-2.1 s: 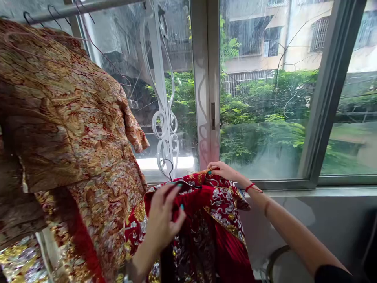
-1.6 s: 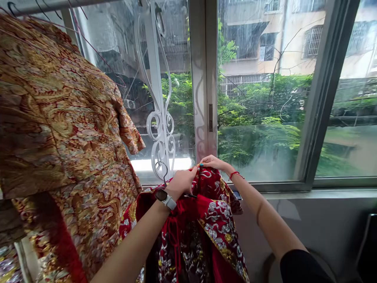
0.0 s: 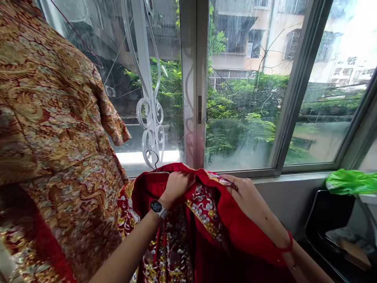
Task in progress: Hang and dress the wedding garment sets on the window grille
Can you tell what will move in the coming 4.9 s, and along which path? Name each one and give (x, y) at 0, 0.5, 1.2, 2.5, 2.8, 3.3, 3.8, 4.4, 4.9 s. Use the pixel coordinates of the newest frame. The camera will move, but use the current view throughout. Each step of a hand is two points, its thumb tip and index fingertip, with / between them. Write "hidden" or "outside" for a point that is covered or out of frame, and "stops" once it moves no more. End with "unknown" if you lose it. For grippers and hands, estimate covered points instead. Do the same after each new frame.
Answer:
red embroidered wedding jacket: (197, 220) (171, 231) (142, 240) (156, 229) (153, 244) (140, 263) (157, 254) (153, 253) (151, 258)
left hand: (195, 177)/(191, 182) (178, 196)/(185, 191) (164, 229)/(161, 212) (88, 228)/(96, 220) (92, 229)/(77, 230) outside (98, 265)/(78, 257) (140, 217)/(138, 210) (151, 219)/(151, 224)
right hand: (229, 184)/(217, 176) (197, 241)/(188, 208) unknown

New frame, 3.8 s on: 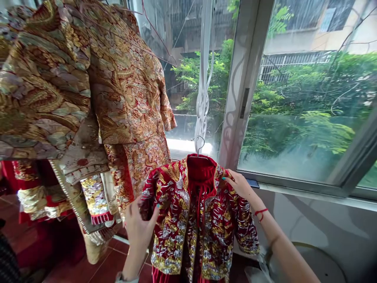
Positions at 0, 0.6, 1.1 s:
left hand: (160, 205)/(148, 196) (186, 184)/(183, 179) (193, 189)/(192, 193)
right hand: (224, 176)/(220, 174) (211, 182)/(210, 192) (214, 189)/(215, 195)

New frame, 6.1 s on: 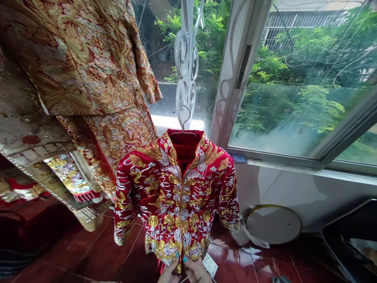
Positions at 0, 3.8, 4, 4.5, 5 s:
left hand: (178, 258)/(179, 256) (174, 257)/(170, 254) (175, 256)/(170, 254) unknown
right hand: (186, 260)/(186, 246) (176, 257)/(180, 256) (179, 254)/(179, 254) (179, 263)/(177, 256) (181, 264)/(178, 266)

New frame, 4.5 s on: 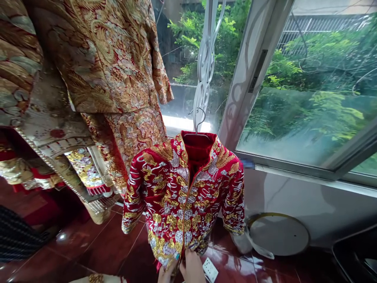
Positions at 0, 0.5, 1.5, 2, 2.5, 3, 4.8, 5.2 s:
red embroidered wedding jacket: (186, 197) (188, 196) (188, 191) (187, 190) (188, 187) (187, 191) (190, 193) (184, 195)
right hand: (184, 263)/(181, 256) (186, 264)/(183, 266) (184, 240)/(187, 245) (186, 218)/(188, 224) (188, 208)/(189, 215) (192, 181)/(191, 187) (237, 156)/(230, 151) (223, 161)/(222, 147)

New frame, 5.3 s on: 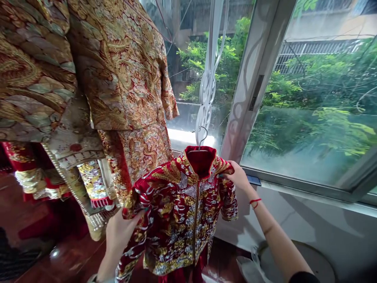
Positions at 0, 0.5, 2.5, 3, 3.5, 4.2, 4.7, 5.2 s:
black hanger with wooden center: hidden hidden hidden hidden (202, 271) (216, 170) (212, 149) (203, 158)
left hand: (144, 210)/(136, 211) (137, 204)/(122, 198) unknown

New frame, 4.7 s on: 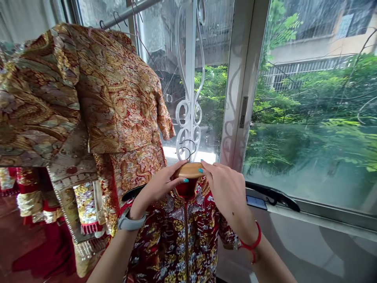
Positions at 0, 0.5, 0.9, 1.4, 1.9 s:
black hanger with wooden center: (191, 171) (182, 180) (185, 179) (187, 178) (190, 175)
left hand: (186, 177)/(188, 161) (176, 186)/(182, 169) (178, 185)/(181, 169) (180, 184)/(184, 168) (182, 182)/(185, 166)
right hand: (207, 170)/(201, 168) (197, 187)/(193, 174) (188, 162)/(188, 155) (188, 155)/(191, 153) (190, 144)/(192, 151)

